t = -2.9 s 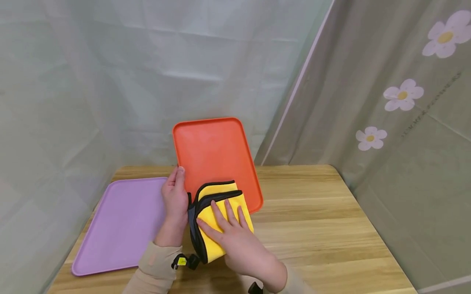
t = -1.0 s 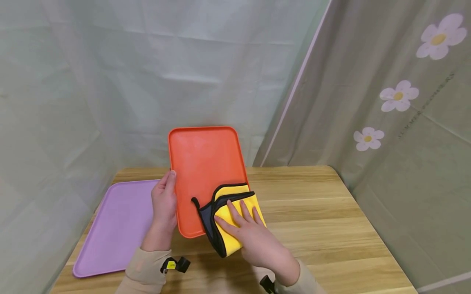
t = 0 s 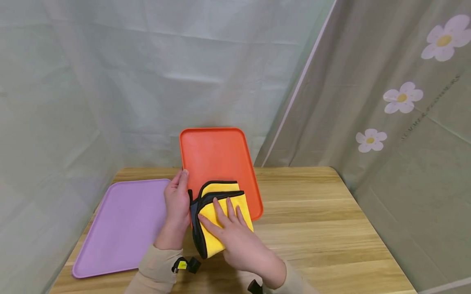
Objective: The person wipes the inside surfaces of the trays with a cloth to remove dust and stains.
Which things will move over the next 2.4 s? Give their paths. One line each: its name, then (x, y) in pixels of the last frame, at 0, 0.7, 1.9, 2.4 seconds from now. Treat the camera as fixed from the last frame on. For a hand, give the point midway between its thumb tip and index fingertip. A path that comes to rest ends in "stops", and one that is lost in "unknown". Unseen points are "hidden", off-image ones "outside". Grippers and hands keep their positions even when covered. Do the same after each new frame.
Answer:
orange tray: (220, 177) (218, 181) (227, 200) (247, 207)
yellow cloth with black trim: (221, 216) (220, 217) (300, 204) (310, 203)
left hand: (178, 167) (175, 170) (189, 186) (212, 192)
right hand: (207, 231) (216, 228) (299, 202) (310, 201)

